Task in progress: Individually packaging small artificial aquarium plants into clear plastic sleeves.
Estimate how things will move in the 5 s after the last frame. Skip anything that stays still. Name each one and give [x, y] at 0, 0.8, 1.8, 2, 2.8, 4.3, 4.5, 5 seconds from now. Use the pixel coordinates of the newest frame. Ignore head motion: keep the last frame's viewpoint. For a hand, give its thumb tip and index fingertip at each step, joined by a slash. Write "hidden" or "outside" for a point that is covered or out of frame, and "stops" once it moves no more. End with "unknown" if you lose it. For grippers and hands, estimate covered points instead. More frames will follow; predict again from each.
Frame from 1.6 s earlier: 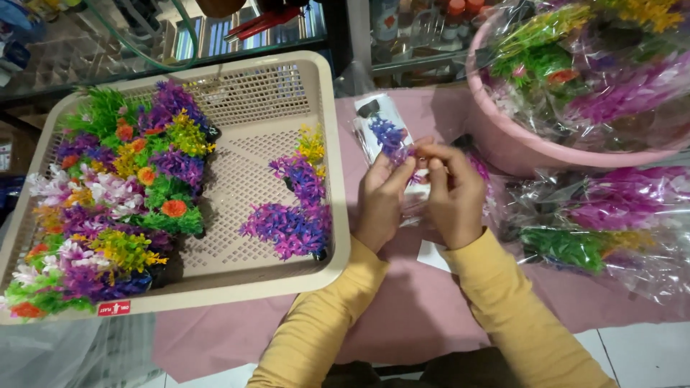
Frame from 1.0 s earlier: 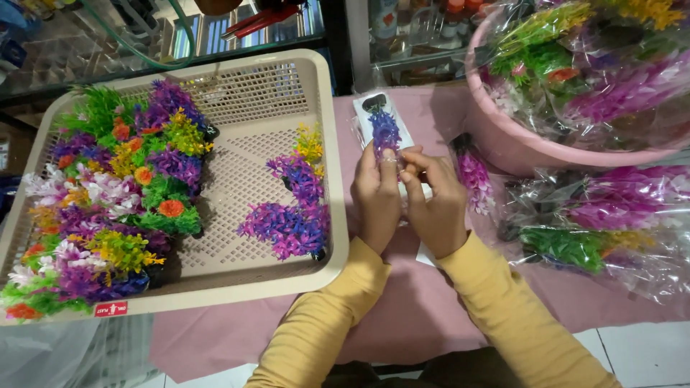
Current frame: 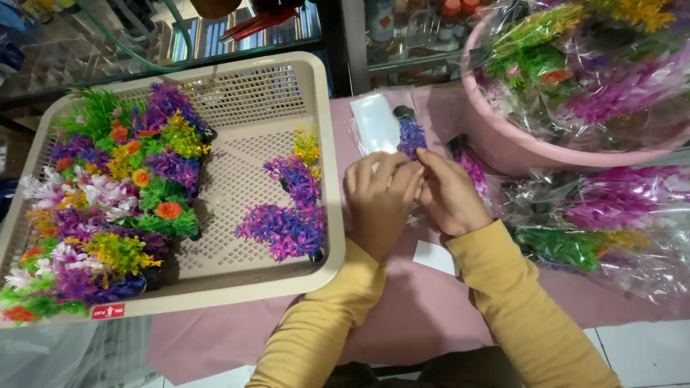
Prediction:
purple-blue artificial plant in clear sleeve: [411, 140] [401, 157] [399, 153] [407, 153] [396, 161] [399, 190] [423, 202] [482, 175]
left hand: [422, 170]/[416, 171] [384, 150]/[377, 138] [408, 159]/[401, 143] [423, 163]/[412, 139] [396, 155]/[391, 145] [369, 153]/[368, 141] [412, 164]/[406, 161] [444, 216]/[446, 196]
right hand: [422, 150]/[416, 163] [418, 173]/[425, 149] [416, 180]/[418, 156] [423, 176]/[426, 163] [412, 178]/[426, 153] [474, 233]/[467, 233] [423, 236]/[432, 213] [489, 198]/[493, 197]

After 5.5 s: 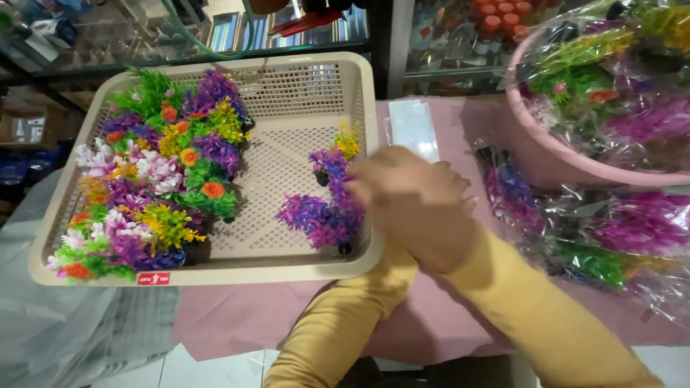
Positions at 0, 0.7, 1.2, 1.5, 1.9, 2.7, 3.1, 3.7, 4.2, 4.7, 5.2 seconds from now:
green artificial plant with orange flower: [213, 198] [218, 202] [413, 109] [444, 165] [435, 175] [435, 184] [454, 163] [451, 163] [455, 161] [457, 164] [467, 157]
clear plastic sleeve: hidden hidden hidden hidden hidden [416, 147] [416, 147] [416, 153] [422, 159] [424, 159] [433, 161]
left hand: [465, 199]/[463, 188] [455, 185]/[452, 186] [411, 162]/[442, 144] [400, 159]/[428, 138] [417, 165]/[423, 141] [410, 151]/[428, 137] [395, 156]/[387, 134] [403, 178]/[412, 158] [414, 161]/[395, 134] [416, 160]/[393, 131] [424, 163]/[412, 135]
right hand: [351, 192]/[350, 176] [234, 212]/[230, 212] [432, 129]/[437, 123] [464, 191]/[459, 185] [425, 150]/[423, 138] [427, 164]/[425, 183] [430, 159]/[444, 165] [435, 172]/[446, 158] [427, 162]/[443, 153] [425, 169]/[439, 152] [440, 158]/[449, 143]

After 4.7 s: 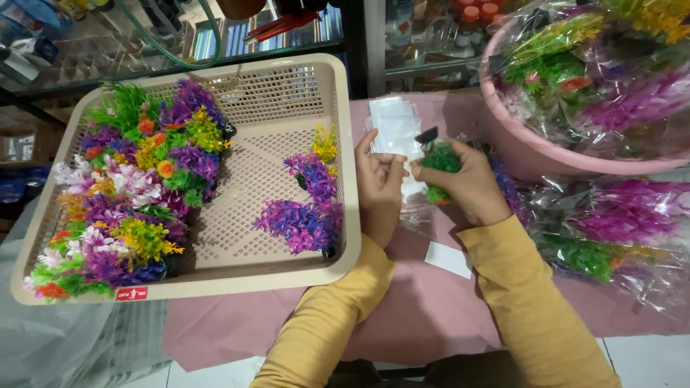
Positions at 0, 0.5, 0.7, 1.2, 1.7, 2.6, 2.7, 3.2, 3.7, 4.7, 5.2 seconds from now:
green artificial plant with orange flower: [439, 163] [449, 154] [441, 159] [442, 159] [432, 179] [431, 168] [429, 167] [432, 167] [434, 169] [442, 179] [437, 173]
left hand: [397, 160]/[373, 131] [405, 163]/[391, 135] [400, 158]/[393, 144] [396, 157]/[396, 150] [391, 152]/[390, 142] [395, 156]/[397, 148] [393, 156]/[391, 147] [398, 157]/[398, 153] [395, 157]/[402, 145] [393, 151]/[388, 134] [399, 151]/[403, 143]
right hand: [407, 169]/[421, 150] [422, 157]/[431, 141] [416, 162]/[427, 146] [420, 163]/[429, 147] [419, 177]/[419, 149] [429, 152]/[421, 142] [426, 154]/[418, 143] [429, 154]/[421, 142] [428, 155]/[419, 144] [426, 166]/[413, 159] [430, 153]/[421, 153]

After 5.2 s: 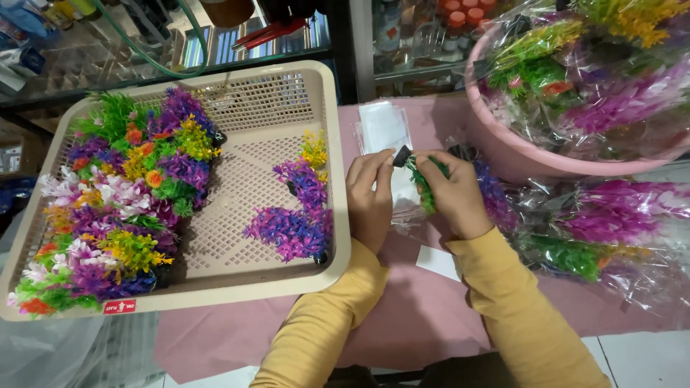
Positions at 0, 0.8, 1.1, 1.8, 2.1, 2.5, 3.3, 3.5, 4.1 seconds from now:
left hand: [387, 158]/[391, 150] [390, 166]/[382, 153] [393, 166]/[384, 153] [391, 164]/[393, 140] [393, 164]/[395, 152] [402, 168]/[396, 165] [401, 172]/[378, 139] [395, 172]/[393, 162] [400, 168]/[403, 166]

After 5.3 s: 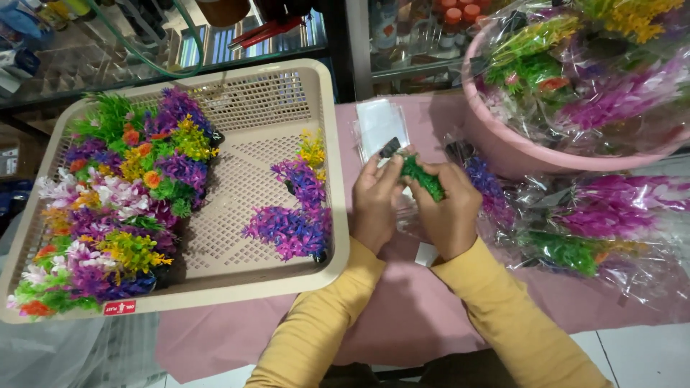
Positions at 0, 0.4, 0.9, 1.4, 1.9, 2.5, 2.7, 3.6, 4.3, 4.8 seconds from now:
green artificial plant with orange flower: [415, 172] [408, 171] [415, 166] [404, 175] [421, 161] [422, 159] [421, 160] [410, 165] [420, 163] [405, 175]
clear plastic sleeve: [391, 155] [387, 156] [392, 154] [386, 158] [399, 147] [401, 145] [399, 148] [391, 151] [399, 149] [389, 161]
left hand: [402, 159]/[399, 144] [395, 163]/[385, 148] [419, 166]/[411, 148] [394, 162]/[396, 146] [411, 165]/[403, 150] [412, 167]/[401, 163] [398, 164]/[400, 163] [398, 173]/[404, 181] [406, 181]/[409, 181] [398, 161]/[392, 141]
right hand: [409, 181]/[422, 169] [405, 182]/[411, 156] [422, 172]/[427, 152] [402, 182]/[402, 172] [427, 161]/[429, 151] [429, 158]/[431, 149] [431, 157]/[430, 149] [422, 165]/[422, 151] [431, 161]/[429, 145] [408, 180]/[408, 168]

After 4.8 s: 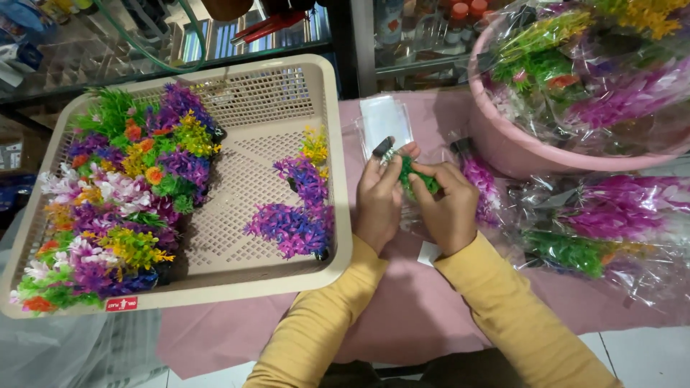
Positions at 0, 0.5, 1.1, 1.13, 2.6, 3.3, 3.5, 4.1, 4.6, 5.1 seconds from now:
green artificial plant with orange flower: [410, 174] [403, 168] [403, 170] [403, 170] [397, 170] [403, 175] [403, 173] [394, 167] [395, 168] [396, 162]
left hand: [402, 159]/[397, 139] [406, 164]/[394, 146] [407, 166]/[395, 147] [407, 165]/[395, 146] [395, 164]/[383, 149] [382, 185]/[376, 147] [383, 153]/[389, 141] [404, 162]/[410, 147] [378, 155]/[389, 150] [403, 150]/[411, 149]
right hand: [412, 178]/[413, 166] [419, 162]/[412, 162] [416, 164]/[420, 159] [416, 164]/[419, 160] [410, 161]/[408, 160] [422, 169]/[418, 161] [391, 193]/[412, 159] [403, 169]/[403, 167] [404, 180]/[404, 175] [402, 176]/[405, 164]

